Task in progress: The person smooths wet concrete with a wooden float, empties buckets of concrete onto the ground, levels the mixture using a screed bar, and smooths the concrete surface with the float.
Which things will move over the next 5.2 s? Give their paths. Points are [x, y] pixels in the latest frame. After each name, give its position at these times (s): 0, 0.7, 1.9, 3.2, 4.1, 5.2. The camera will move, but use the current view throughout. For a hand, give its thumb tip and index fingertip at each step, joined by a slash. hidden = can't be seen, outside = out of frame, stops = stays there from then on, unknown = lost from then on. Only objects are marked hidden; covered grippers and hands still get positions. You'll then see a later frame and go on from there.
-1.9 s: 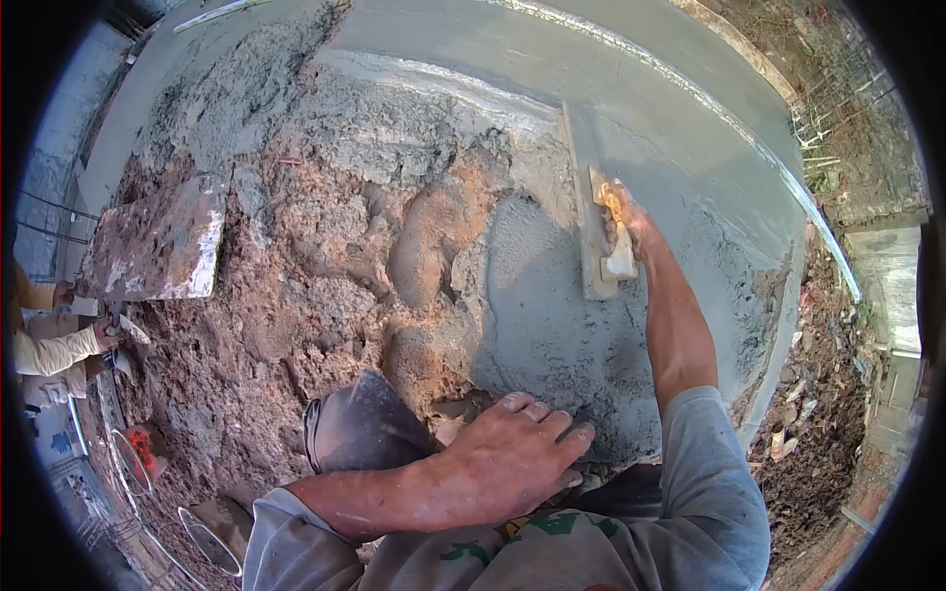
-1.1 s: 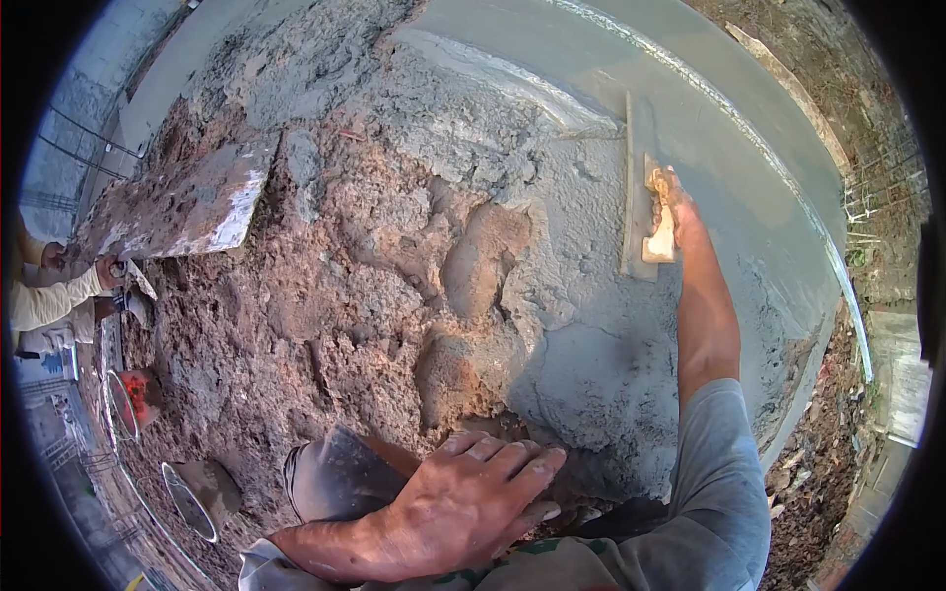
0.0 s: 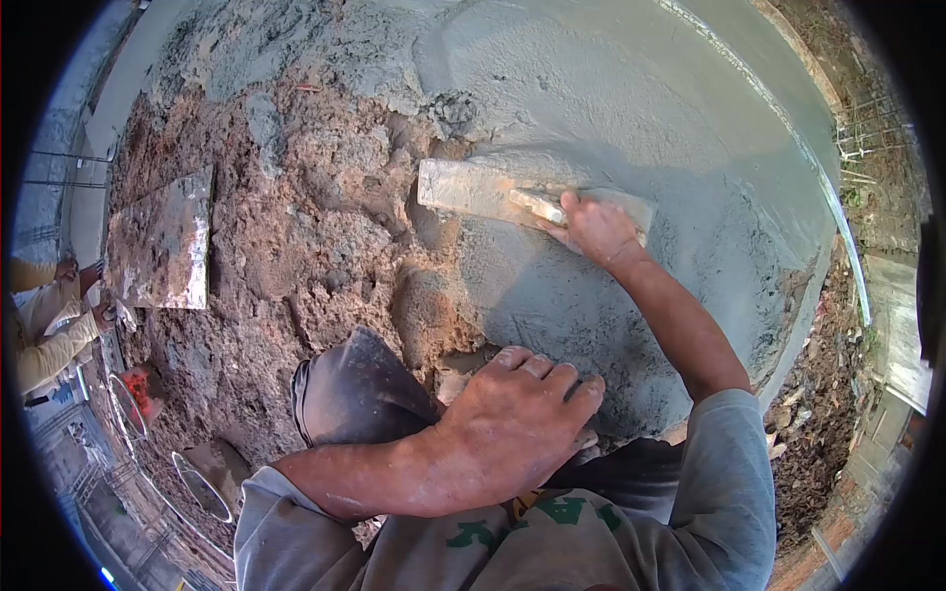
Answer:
wooden concrete float: [529, 201] [580, 206] [704, 302] [777, 311] [787, 318] [677, 407]
left hand: [575, 439]/[588, 385] [563, 435]/[575, 376] [618, 435]/[623, 384] [657, 408]/[651, 376] [608, 418]/[602, 389] [625, 411]/[623, 382]
right hand: [549, 227]/[576, 210] [595, 197]/[587, 228] [695, 303]/[695, 316] [776, 317]/[771, 327] [792, 323]/[788, 333] [678, 437]/[691, 429]

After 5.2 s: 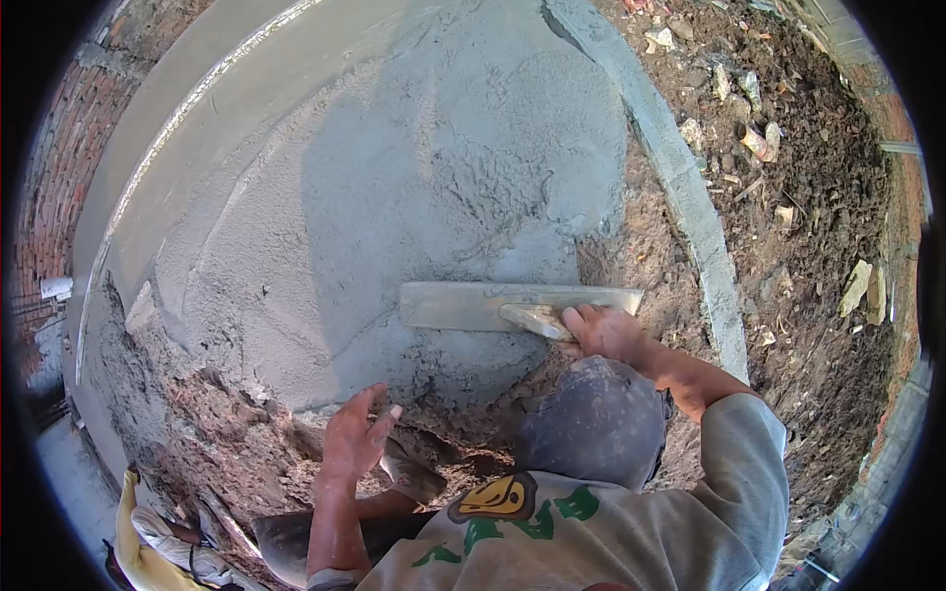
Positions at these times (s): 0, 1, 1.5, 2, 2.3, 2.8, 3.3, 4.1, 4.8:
wooden concrete float: [517, 309] [531, 52] [535, 31] [558, 77] [574, 67] [531, 23] [415, 126] [638, 109] [484, 161]
left hand: [397, 413]/[383, 388] [400, 410]/[383, 392] [387, 431]/[370, 419] [387, 446]/[373, 436] [377, 442]/[366, 435] [406, 440]/[398, 439] [402, 421]/[389, 413] [391, 398]/[378, 386] [406, 392]/[393, 379]
right hand: [558, 329]/[569, 301] [551, 72]/[570, 65] [542, 31]/[563, 33] [564, 71]/[586, 82] [583, 60]/[604, 75] [532, 5]/[545, 29] [436, 121]/[455, 116] [642, 108]/[659, 122] [513, 160]/[530, 151]

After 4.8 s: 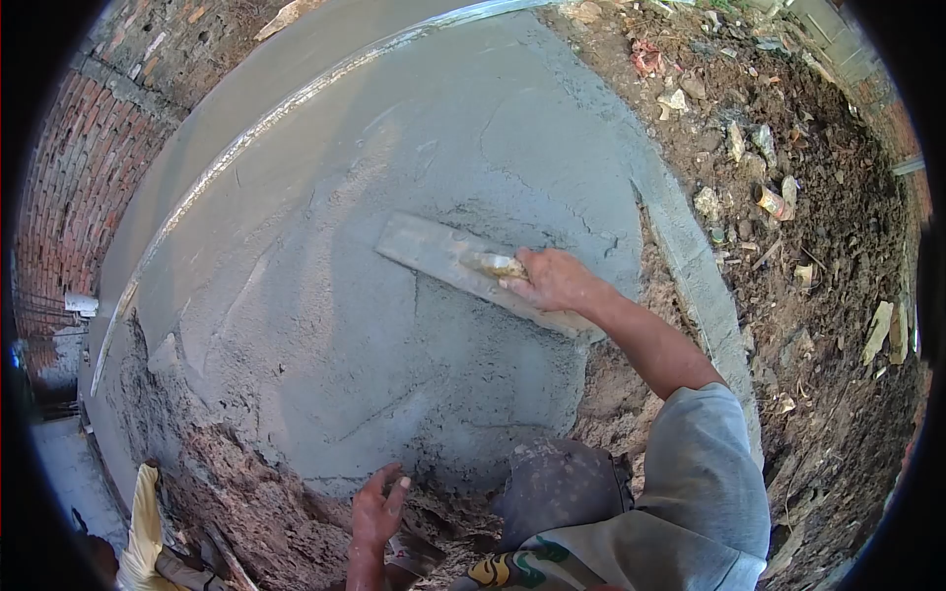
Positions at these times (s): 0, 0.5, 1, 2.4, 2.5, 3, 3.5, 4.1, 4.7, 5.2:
wooden concrete float: [485, 269] [592, 157] [562, 150] [442, 424] [463, 409] [552, 341] [618, 287] [660, 297] [692, 286] [479, 349]
left hand: [403, 482]/[393, 468] [377, 493]/[367, 480] [339, 525]/[325, 508] [379, 519]/[374, 494] [380, 496]/[378, 473] [312, 445]/[311, 426] [335, 462]/[329, 439] [354, 469]/[346, 448] [348, 484]/[340, 463] [358, 483]/[350, 461]
right hand: [512, 269]/[532, 255] [602, 157]/[623, 164] [571, 134]/[582, 151] [447, 484]/[468, 466] [472, 465]/[494, 448] [554, 397]/[575, 388] [628, 337]/[642, 339] [668, 329]/[670, 334] [690, 301]/[700, 299] [504, 376]/[522, 352]

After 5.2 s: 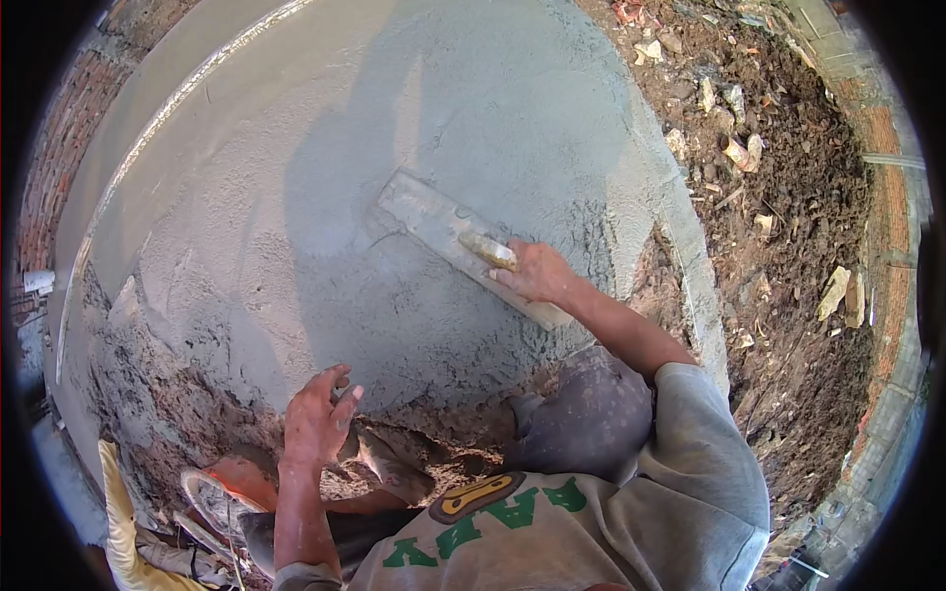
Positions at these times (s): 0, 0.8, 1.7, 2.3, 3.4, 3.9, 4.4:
wooden concrete float: [473, 245] [583, 137] [347, 214] [477, 350] [328, 314] [245, 404] [363, 234]
left hand: [357, 395]/[344, 370] [355, 393]/[341, 371] [326, 435]/[313, 416] [324, 450]/[309, 430] [317, 464]/[314, 441] [221, 474]/[229, 459] [237, 461]/[255, 445]
right hand: [500, 270]/[514, 249] [591, 146]/[615, 146] [362, 220]/[382, 203] [515, 334]/[500, 326] [337, 341]/[350, 337] [269, 429]/[270, 409] [366, 262]/[391, 257]

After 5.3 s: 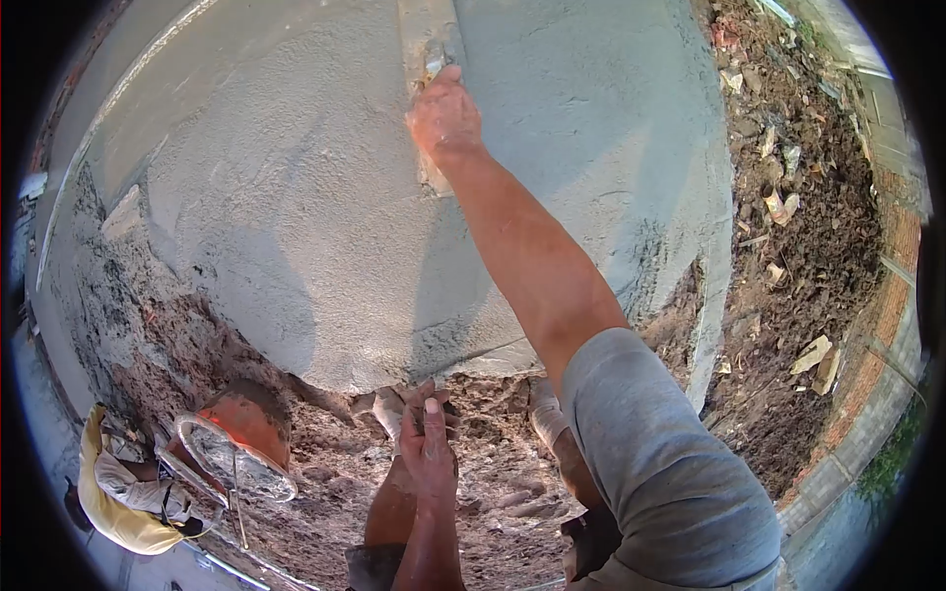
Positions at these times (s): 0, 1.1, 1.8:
wooden concrete float: [433, 71] [718, 355] [720, 383]
left hand: [429, 404]/[428, 386] [561, 424]/[550, 409] [592, 502]/[553, 468]
right hand: [419, 107]/[441, 94] [710, 383]/[719, 385] [710, 420]/[719, 409]

